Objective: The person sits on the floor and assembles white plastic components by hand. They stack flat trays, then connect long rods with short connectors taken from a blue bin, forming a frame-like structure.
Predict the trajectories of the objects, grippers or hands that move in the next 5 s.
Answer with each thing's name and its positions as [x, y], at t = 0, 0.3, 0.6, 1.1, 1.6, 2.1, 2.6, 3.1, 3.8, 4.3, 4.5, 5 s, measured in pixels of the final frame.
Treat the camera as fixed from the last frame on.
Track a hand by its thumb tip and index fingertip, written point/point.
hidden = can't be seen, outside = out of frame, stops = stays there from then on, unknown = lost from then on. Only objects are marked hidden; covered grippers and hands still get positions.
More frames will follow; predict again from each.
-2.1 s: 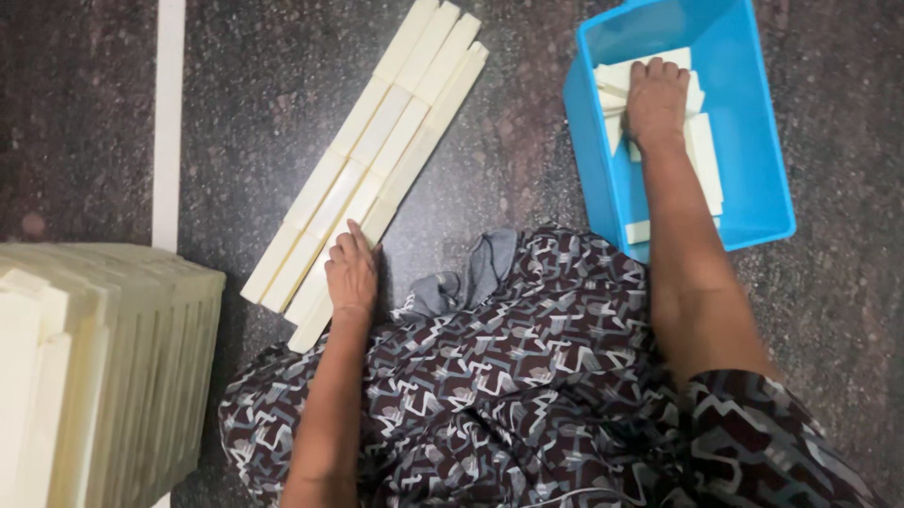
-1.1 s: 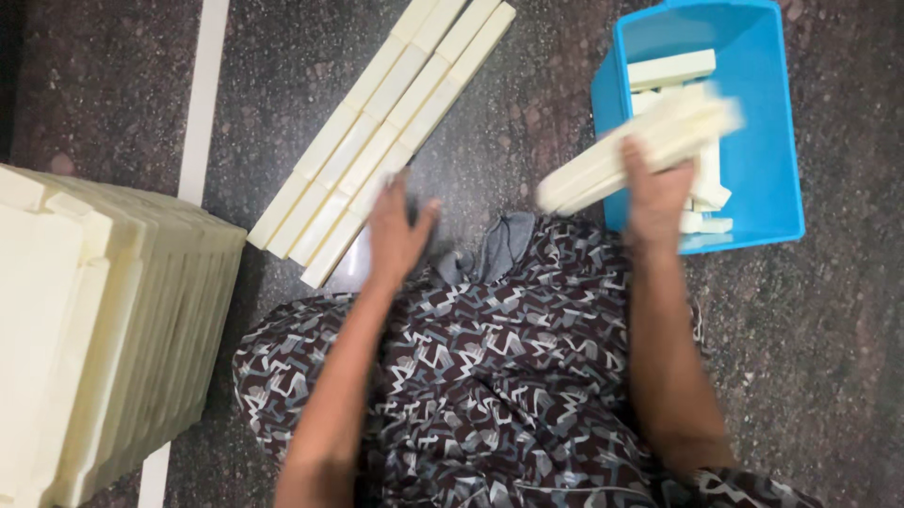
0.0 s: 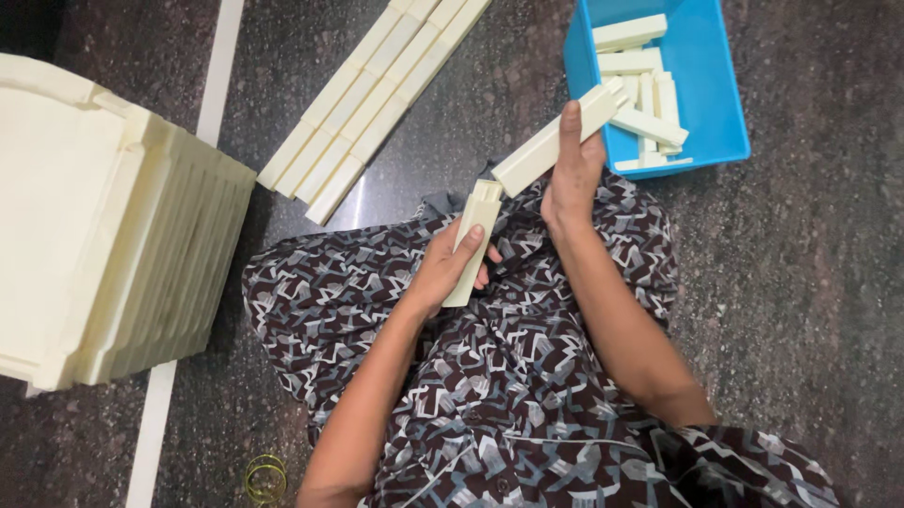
white plastic rod segment: [472, 244] [479, 263] [488, 291] [523, 355] [513, 365] [404, 290] [395, 248] [399, 250] [424, 277] [424, 293] [418, 305] [412, 292]
white plastic rod segment: [557, 138] [554, 138] [575, 160] [623, 214] [584, 224] [387, 159] [391, 148] [403, 149] [458, 172] [474, 191] [471, 207] [459, 210]
white plastic rod segment: [648, 127] [648, 127] [648, 127] [648, 127] [648, 127] [648, 127] [641, 140] [663, 121] [546, 111] [555, 93] [542, 110] [522, 119]
left hand: [480, 225]/[493, 219] [486, 239]/[502, 240] [501, 266]/[514, 271] [542, 335]/[555, 322] [526, 338]/[536, 332] [398, 219]/[403, 213] [392, 186]/[401, 186] [401, 187]/[411, 189] [448, 212]/[446, 186] [461, 231]/[466, 198] [455, 247]/[458, 212] [449, 238]/[451, 209]
right hand: [575, 106]/[569, 100] [566, 113]/[561, 104] [583, 137]/[573, 137] [633, 202]/[617, 178] [575, 220]/[578, 178] [512, 123]/[520, 112] [642, 177]/[671, 155] [652, 147]/[671, 147] [571, 89]/[566, 90] [579, 72]/[580, 66] [555, 87]/[559, 80] [530, 92]/[530, 88]

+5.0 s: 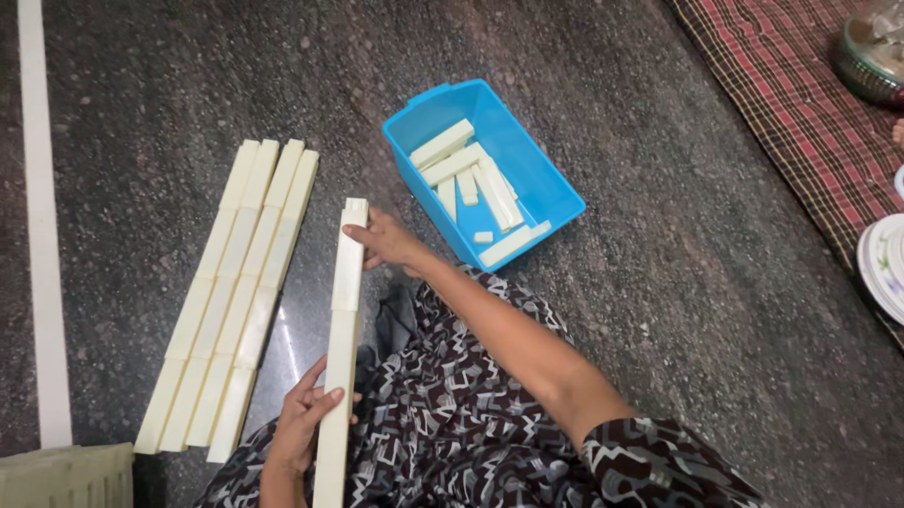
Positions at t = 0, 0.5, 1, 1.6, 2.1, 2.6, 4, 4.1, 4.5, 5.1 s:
blue plastic bin: [483, 175] [483, 175] [483, 175] [483, 175] [483, 175] [483, 175] [483, 175] [483, 175] [483, 175] [487, 194]
white plastic rod segment: [332, 463] [344, 462] [370, 460] [332, 507] outside outside [313, 467] [291, 448] [268, 404] [266, 389]
white plastic rod segment: [340, 356] [282, 359] [283, 383] [302, 407] [300, 416] [308, 422] [329, 348] [285, 344] [273, 313] [282, 320]
white plastic rod segment: [349, 257] [235, 266] [196, 302] [285, 304] [305, 298] [319, 299] [358, 243] [308, 244] [295, 233] [306, 248]
white plastic rod segment: [497, 190] [486, 181] [491, 185] [454, 105] [382, 196] [373, 184] [377, 163] [327, 175] [315, 177] [330, 187]
left hand: [342, 391]/[335, 356] [300, 374]/[297, 354] [283, 376]/[302, 366] [312, 368]/[312, 348] [340, 382]/[340, 346] [352, 388]/[355, 350] [355, 424]/[326, 373] [328, 405]/[295, 362] [300, 372]/[267, 350] [290, 379]/[237, 356]
right hand: [346, 228]/[348, 221] [477, 182]/[495, 168] [477, 223]/[497, 208] [471, 141]/[486, 130] [407, 164]/[409, 168] [383, 201]/[377, 198] [389, 176]/[383, 173] [378, 184]/[375, 176] [351, 218]/[355, 198] [443, 208]/[443, 190]

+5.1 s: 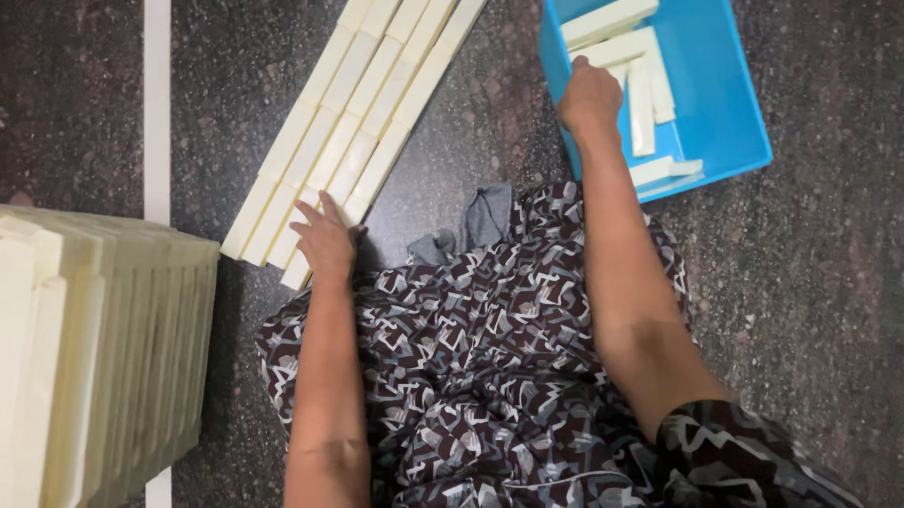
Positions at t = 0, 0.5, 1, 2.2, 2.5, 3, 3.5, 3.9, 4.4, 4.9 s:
blue plastic bin: [658, 87] [572, 102] [554, 117] stops
white plastic rod segment: [343, 229] [327, 246] stops
white plastic rod segment: [460, 25] [439, 36] stops
white plastic rod segment: hidden hidden hidden [498, 78] [372, 191] [429, 219] [429, 238] [422, 247] [380, 228] [399, 252]
white plastic rod segment: hidden hidden hidden [517, 69] [427, 182] [473, 106] [464, 123] [452, 128] [380, 105] [436, 143]
white plastic rod segment: hidden hidden hidden [445, 135] [445, 135] hidden hidden hidden [479, 113] [499, 108]
left hand: [361, 227]/[318, 188] [350, 230]/[325, 191] [334, 230]/[325, 193] [385, 208]/[379, 187] [396, 209]/[399, 189] [434, 254]/[449, 234] [434, 260]/[447, 259] [444, 249]/[441, 259] [381, 191]/[402, 205] [417, 219]/[427, 214]
right hand: [574, 96]/[582, 72] [523, 111]/[547, 107] [506, 148]/[496, 88] [493, 113]/[509, 89] [403, 187]/[408, 178] [467, 92]/[460, 93] [455, 115]/[452, 115] [439, 126]/[437, 122] [511, 103]/[505, 69] [511, 125]/[516, 92]

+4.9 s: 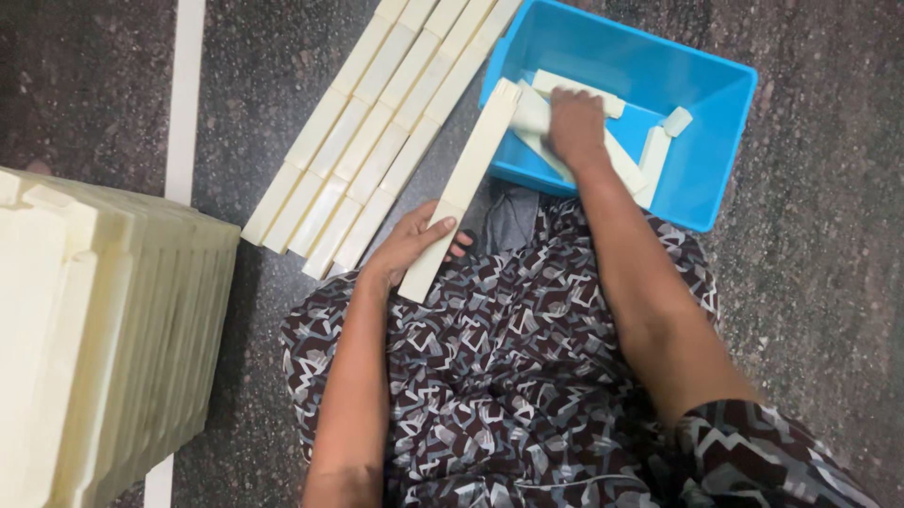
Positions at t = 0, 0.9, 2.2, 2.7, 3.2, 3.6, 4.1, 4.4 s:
white plastic rod segment: [431, 251] [437, 255] [413, 236] [400, 234] [401, 252] [403, 253] [391, 252] [364, 245]
white plastic rod segment: [479, 144] [502, 166] [459, 163] [455, 174] [484, 186] [491, 193] [472, 193] [409, 158]
white plastic rod segment: [544, 113] [588, 57] [512, 75] [519, 81] [562, 105] [569, 122] [547, 128] [455, 75]
white plastic rod segment: [544, 148] [544, 148] [555, 152] [548, 155] [725, 36] [696, 39] [658, 48] [496, 22]
white plastic rod segment: hidden hidden [565, 123] [565, 123] [565, 123] [565, 123] [565, 123] [543, 112]
left hand: [453, 220]/[461, 215] [463, 233]/[469, 219] [437, 209]/[432, 192] [437, 202]/[417, 195] [453, 214]/[435, 212] [457, 221]/[441, 222] [443, 221]/[427, 217] [413, 186]/[385, 183]
right hand: [548, 131]/[556, 98] [597, 36]/[584, 29] [542, 140]/[556, 119] [542, 172]/[561, 137] [748, 11]/[731, 12] [705, 19]/[704, 14] [666, 26]/[650, 32] [539, 97]/[554, 69]

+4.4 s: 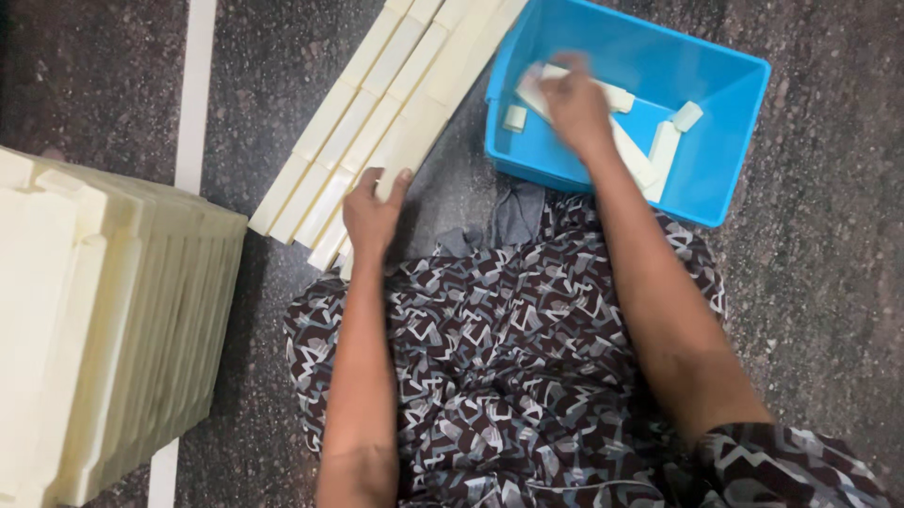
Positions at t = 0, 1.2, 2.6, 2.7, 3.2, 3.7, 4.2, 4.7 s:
white plastic rod segment: [364, 233] [383, 239] [392, 222] stops
white plastic rod segment: [410, 144] [459, 159] [422, 154] stops
white plastic rod segment: [458, 63] [517, 89] [462, 103] stops
white plastic rod segment: [500, 11] [554, 32] [493, 64] stops
white plastic rod segment: [544, 99] [584, 110] [349, 185] [344, 186] [330, 183] [310, 187] [329, 180] [296, 128]
white plastic rod segment: [631, 155] [631, 155] [655, 149] [645, 148] [539, 99] [465, 150] [467, 158] [421, 193]
left hand: [415, 176]/[387, 173] [403, 207]/[405, 175] [391, 162]/[395, 152] [387, 161]/[391, 151] [380, 158]/[378, 146] [362, 159]/[362, 146] [375, 163]/[372, 147] [378, 160]/[393, 156]
right hand: [542, 88]/[559, 61] [579, 145]/[597, 115] [645, 153]/[664, 141] [639, 152]/[659, 136] [564, 94]/[570, 76] [487, 148]/[487, 140] [482, 157]/[480, 153] [630, 68]/[640, 48]

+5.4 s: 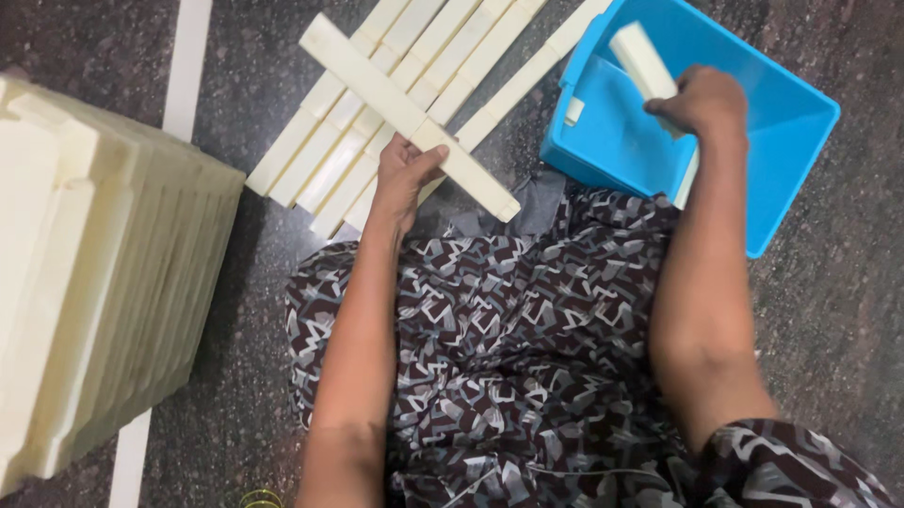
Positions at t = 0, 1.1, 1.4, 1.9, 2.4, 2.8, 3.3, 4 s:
white plastic rod segment: [362, 76] [288, 94] [282, 97] [282, 99] [280, 99] [280, 87] [288, 96] [244, 3]
white plastic rod segment: [469, 175] [421, 131] [408, 125] [404, 127] [403, 129] [406, 130] [415, 133] [359, 92]
white plastic rod segment: [650, 73] [525, 169] [511, 182] [513, 186] [519, 184] [515, 188] [512, 192] [488, 175]
left hand: [443, 148]/[436, 129] [379, 119]/[370, 106] [371, 117]/[362, 104] [370, 118]/[363, 105] [371, 121]/[363, 107] [376, 120]/[362, 103] [388, 126]/[374, 110] [416, 130]/[399, 109]
right hand: [647, 113]/[677, 97] [555, 181]/[559, 139] [560, 188]/[554, 143] [554, 192]/[547, 147] [558, 188]/[552, 145] [555, 193]/[546, 148] [548, 198]/[538, 151] [667, 88]/[667, 74]

